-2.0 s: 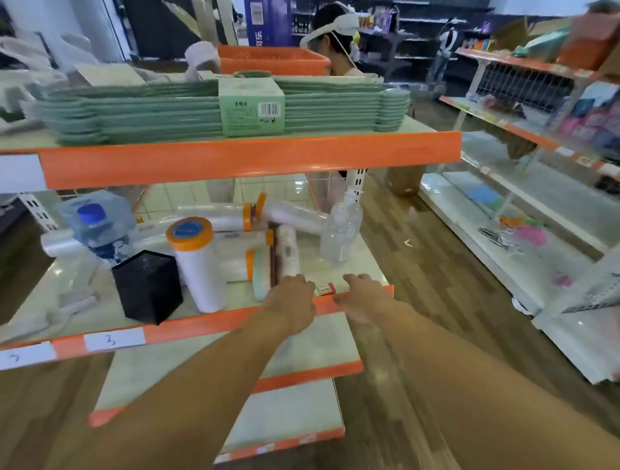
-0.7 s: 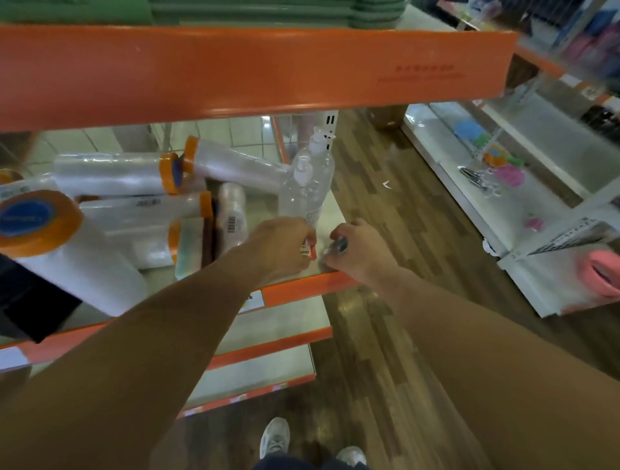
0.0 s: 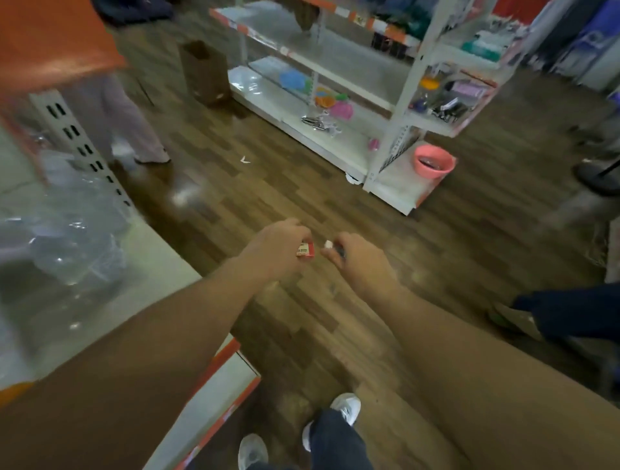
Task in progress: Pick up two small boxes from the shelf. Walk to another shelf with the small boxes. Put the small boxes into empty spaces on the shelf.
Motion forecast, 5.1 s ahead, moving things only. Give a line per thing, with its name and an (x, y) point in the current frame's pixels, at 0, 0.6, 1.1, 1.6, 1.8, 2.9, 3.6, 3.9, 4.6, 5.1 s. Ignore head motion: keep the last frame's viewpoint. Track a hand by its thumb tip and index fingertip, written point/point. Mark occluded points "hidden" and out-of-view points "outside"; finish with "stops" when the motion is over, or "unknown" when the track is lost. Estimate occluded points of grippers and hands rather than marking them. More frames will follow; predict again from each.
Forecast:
small red box: (305, 250) (432, 233) (482, 213) (499, 168) (512, 154) (565, 98) (553, 59) (549, 48) (520, 32) (520, 30)
small teal box: (334, 247) (458, 250) (499, 228) (513, 185) (523, 171) (579, 108) (563, 69) (556, 51) (518, 34) (514, 35)
left hand: (310, 256)/(310, 239) (431, 239)/(432, 230) (478, 216)/(486, 212) (497, 171)/(498, 168) (510, 158)/(514, 154) (563, 99)/(561, 98) (549, 63)/(550, 62) (547, 52)/(545, 51) (517, 37)/(516, 30) (516, 36)/(512, 29)
right hand: (324, 246)/(337, 253) (459, 253)/(460, 246) (496, 234)/(496, 224) (515, 189)/(514, 179) (527, 173)/(524, 164) (582, 107)/(578, 105) (566, 67)/(561, 67) (557, 50)/(552, 50) (520, 35)/(517, 31) (516, 39)/(513, 32)

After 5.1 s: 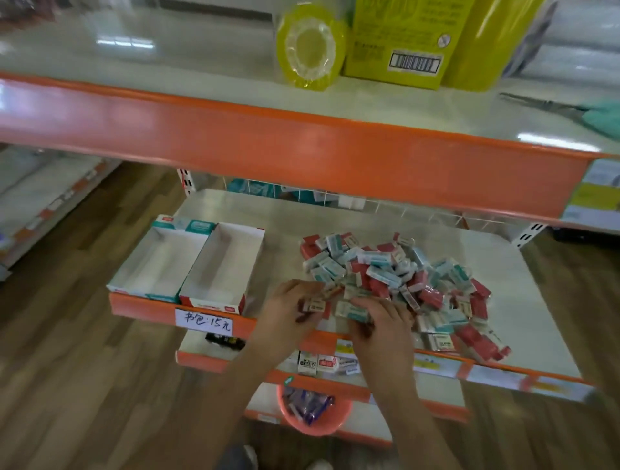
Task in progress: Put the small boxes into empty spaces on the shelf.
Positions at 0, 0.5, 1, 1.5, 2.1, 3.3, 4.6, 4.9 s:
small red box: (316, 306) (304, 304) (206, 277) (215, 289) (212, 293) hidden (219, 296) (219, 296)
small teal box: (352, 312) (345, 307) (240, 284) (246, 274) (230, 275) (170, 267) (181, 291) (181, 291)
left hand: (318, 312)/(322, 286) (302, 310)/(304, 286) (193, 282)/(197, 255) (208, 286)/(221, 268) (206, 304)/(221, 283) (167, 313)/(163, 243) (187, 304)/(186, 257) (237, 284)/(239, 252)
right hand: (352, 323)/(352, 301) (343, 317)/(344, 289) (234, 292)/(236, 272) (240, 280)/(240, 261) (229, 284)/(224, 263) (165, 270)/(164, 251) (225, 281)/(204, 273) (290, 273)/(284, 259)

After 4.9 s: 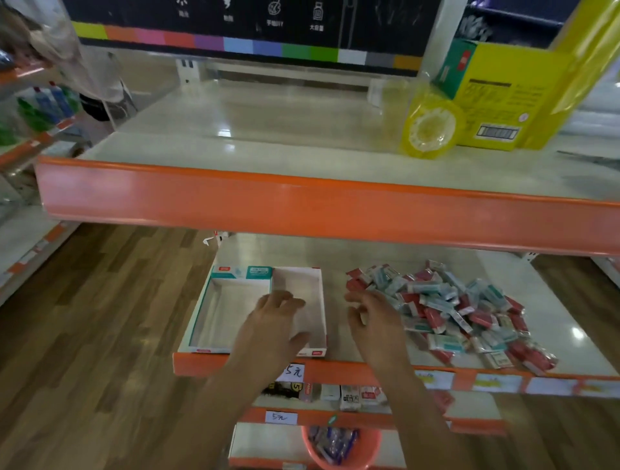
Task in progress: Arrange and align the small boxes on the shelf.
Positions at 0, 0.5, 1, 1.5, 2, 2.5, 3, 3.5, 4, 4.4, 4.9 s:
small teal box: hidden hidden hidden (375, 329) (373, 322) (373, 324) (379, 337) (353, 326) (254, 312) (218, 333) (221, 342)
small teal box: hidden hidden hidden (398, 306) (401, 311) (410, 318) (408, 319) (386, 312) (293, 309) (248, 312) (250, 323)
left hand: (310, 329)/(304, 296) (380, 342)/(389, 309) (375, 336)/(381, 304) (377, 341)/(376, 316) (369, 332)/(369, 306) (370, 325)/(383, 298) (381, 346)/(385, 325) (344, 332)/(360, 311) (252, 317)/(257, 300) (218, 331)/(228, 317) (214, 333)/(230, 324)
right hand: (353, 311)/(344, 298) (397, 327)/(393, 302) (392, 327)/(383, 307) (402, 322)/(397, 299) (413, 313)/(404, 301) (396, 325)/(407, 305) (393, 324)/(401, 296) (376, 319)/(376, 295) (285, 315)/(290, 303) (244, 318)/(246, 304) (254, 328)/(246, 307)

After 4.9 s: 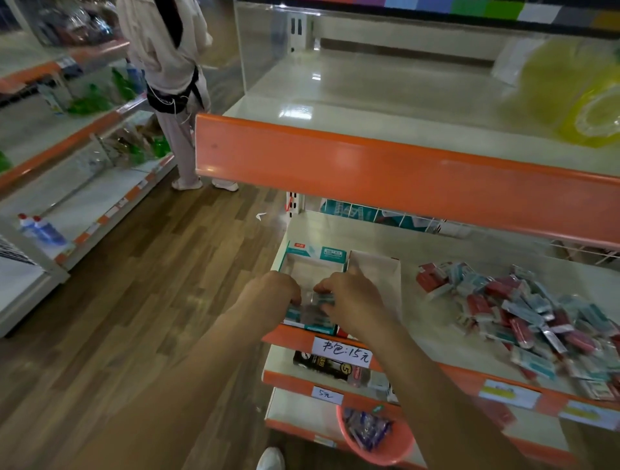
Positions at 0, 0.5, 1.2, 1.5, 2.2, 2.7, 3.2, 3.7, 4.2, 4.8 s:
small teal box: hidden hidden hidden hidden (455, 305) (454, 320) (453, 336) (455, 337) (464, 340) (385, 302)
small red box: hidden hidden hidden (483, 301) (479, 310) (498, 337) (480, 339) (483, 335) (500, 335) (419, 311)
left hand: (286, 304)/(300, 299) (289, 309)/(295, 298) (376, 299)/(378, 278) (426, 316)/(432, 292) (458, 335)/(465, 305) (444, 333)/(444, 317) (440, 337)/(447, 315) (438, 339)/(447, 306) (450, 343)/(464, 312) (374, 304)/(382, 282)
right hand: (323, 306)/(316, 284) (330, 307)/(314, 292) (409, 299)/(406, 290) (454, 330)/(454, 309) (477, 331)/(484, 308) (485, 332)/(491, 328) (466, 343)/(472, 333) (473, 335)/(472, 326) (486, 333)/(487, 321) (413, 315)/(413, 301)

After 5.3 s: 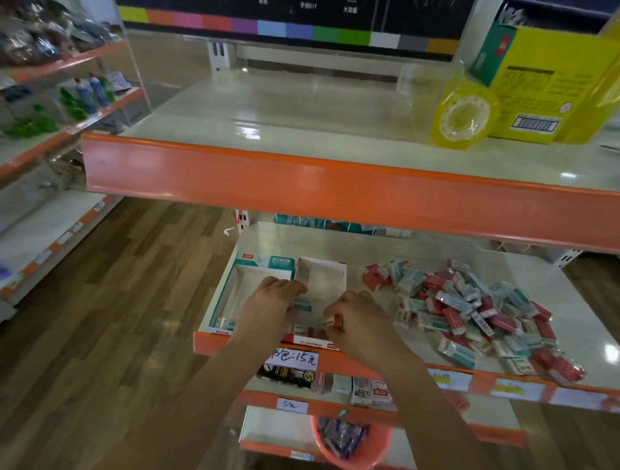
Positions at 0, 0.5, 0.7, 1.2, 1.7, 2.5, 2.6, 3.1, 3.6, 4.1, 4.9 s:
small teal box: (301, 304) (284, 299) (270, 298) (240, 312) stops
small red box: (332, 321) (324, 333) hidden hidden hidden hidden hidden (325, 335) stops
small red box: hidden hidden hidden hidden hidden hidden hidden hidden hidden (385, 335) (360, 310)
small red box: hidden hidden hidden hidden hidden hidden hidden (405, 321) (402, 327) (398, 326) (387, 321)
left hand: (294, 306)/(302, 286) (281, 299)/(287, 282) (267, 298)/(274, 280) (234, 304)/(250, 292) (232, 312)/(254, 285) (366, 306)/(378, 288) (376, 305)/(388, 275) (376, 319)/(379, 308) (383, 337)/(387, 305) (389, 341)/(388, 321) (351, 315)/(359, 298)
right hand: (327, 322)/(320, 308) (329, 317)/(317, 317) (319, 299)/(311, 293) (288, 303)/(283, 297) (290, 302)/(286, 291) (394, 321)/(392, 302) (401, 327)/(397, 301) (395, 332)/(404, 315) (393, 330)/(400, 312) (409, 334)/(393, 310) (374, 334)/(384, 313)

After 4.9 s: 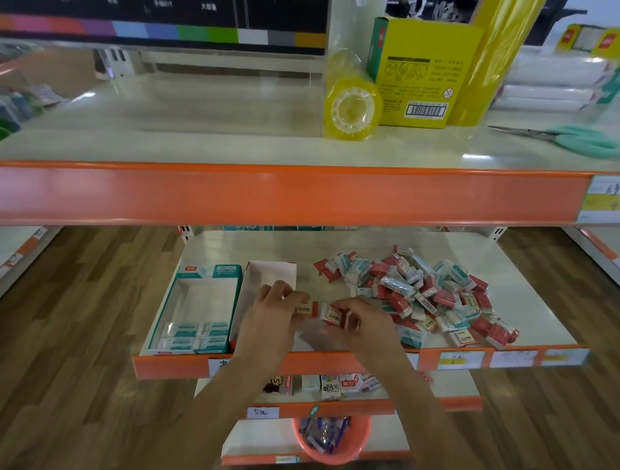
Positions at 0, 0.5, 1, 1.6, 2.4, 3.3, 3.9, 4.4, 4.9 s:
small red box: (306, 308) (254, 312) (252, 326) stops
small red box: (333, 315) (281, 310) (275, 325) stops
left hand: (298, 314)/(304, 296) (256, 315)/(259, 296) (250, 318)/(254, 314) (295, 300)/(303, 289) (342, 305)/(339, 274) (337, 324)/(334, 292) (333, 328)/(337, 296) (332, 329)/(336, 293) (331, 323)/(336, 296)
right hand: (322, 329)/(331, 307) (272, 316)/(274, 299) (281, 315)/(271, 312) (331, 309)/(325, 294) (356, 313)/(352, 285) (353, 322)/(352, 292) (347, 316)/(351, 289) (352, 309)/(350, 302) (343, 327)/(345, 301)

